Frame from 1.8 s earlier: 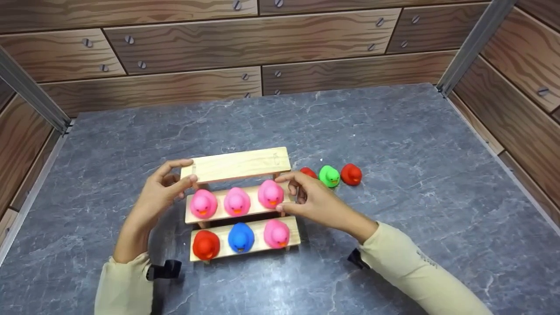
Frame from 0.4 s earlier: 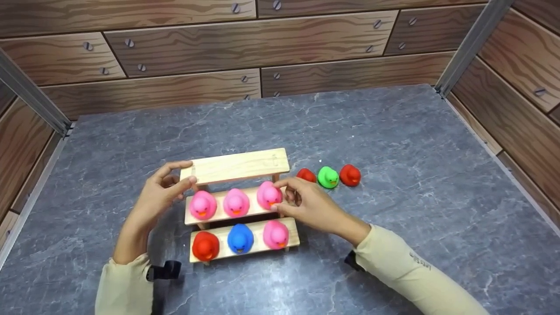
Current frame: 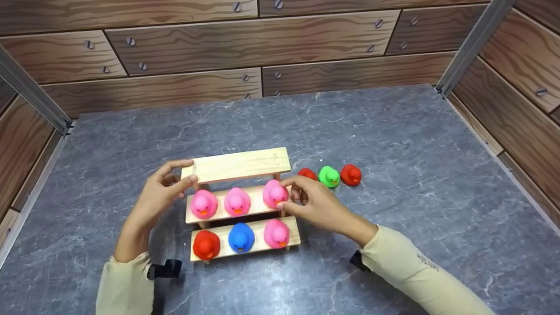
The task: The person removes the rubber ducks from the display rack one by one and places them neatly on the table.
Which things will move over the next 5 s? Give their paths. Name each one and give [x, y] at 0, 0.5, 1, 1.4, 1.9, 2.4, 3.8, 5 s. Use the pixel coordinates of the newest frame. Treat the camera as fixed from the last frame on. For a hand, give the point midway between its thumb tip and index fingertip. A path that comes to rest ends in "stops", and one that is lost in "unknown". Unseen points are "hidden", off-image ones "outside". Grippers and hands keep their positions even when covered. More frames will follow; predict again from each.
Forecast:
pink rubber duck: [275, 194] [296, 191] [311, 188] [315, 195] [314, 200] stops
right hand: [286, 200] [307, 197] [323, 197] [325, 202] [325, 206] [323, 208] [317, 193] [256, 203]

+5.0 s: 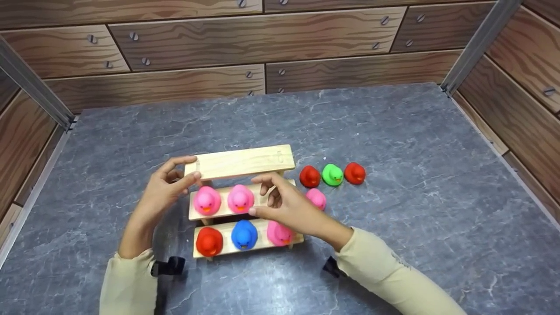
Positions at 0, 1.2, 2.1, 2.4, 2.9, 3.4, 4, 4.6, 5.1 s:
pink rubber duck: [241, 199] [240, 200] [249, 199] [266, 198] [301, 191] [335, 187] [346, 191] [343, 197] [339, 198]
right hand: [260, 201] [248, 206] [258, 206] [274, 205] [309, 198] [344, 194] [354, 197] [352, 203] [348, 203]

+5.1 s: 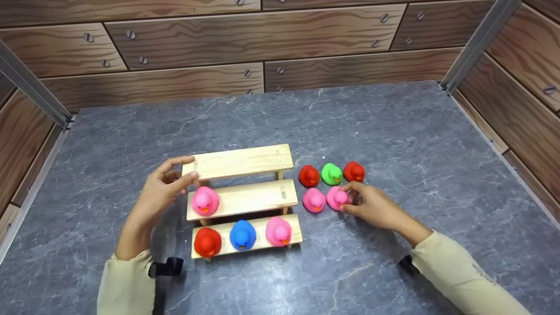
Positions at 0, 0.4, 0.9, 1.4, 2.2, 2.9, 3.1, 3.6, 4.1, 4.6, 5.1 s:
right hand: [348, 203] [346, 202] [346, 199] [333, 198] [276, 203] [235, 212] [225, 212] [217, 212] [213, 208] [211, 209] [217, 207]

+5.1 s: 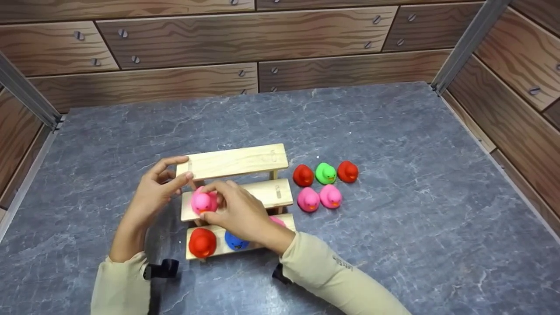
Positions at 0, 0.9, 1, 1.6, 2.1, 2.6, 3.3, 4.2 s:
pink rubber duck: [204, 202] [240, 196] [247, 194] [270, 188] [298, 183] [326, 181] [346, 183] [356, 190]
right hand: [212, 207] [248, 202] [255, 200] [278, 195] [306, 189] [334, 188] [353, 190] [364, 195]

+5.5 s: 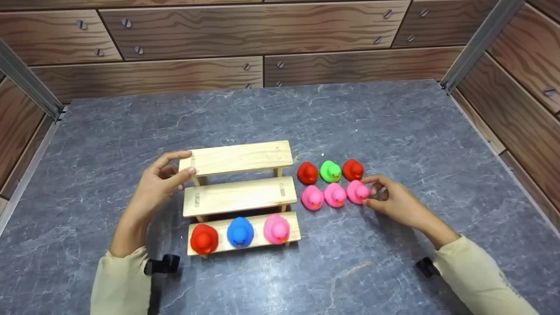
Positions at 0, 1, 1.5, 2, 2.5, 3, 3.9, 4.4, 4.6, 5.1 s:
pink rubber duck: [277, 229] [277, 229] [277, 229] [277, 229] [277, 229] [276, 229] [295, 227] [315, 224] [321, 222] [322, 225]
right hand: [368, 196] [325, 214] [303, 222] [291, 232] [286, 236] [285, 237] [304, 235] [324, 232] [330, 230] [331, 232]

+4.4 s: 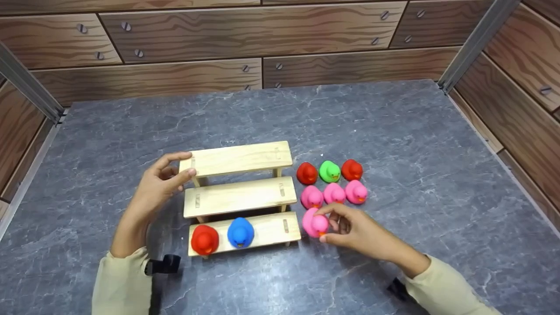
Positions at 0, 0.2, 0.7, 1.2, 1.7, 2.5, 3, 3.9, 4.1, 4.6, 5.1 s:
right hand: [324, 231] [329, 230] [330, 232] [330, 235] [329, 235] [328, 229] [321, 226] [287, 234] [278, 235] [259, 236] [249, 240]

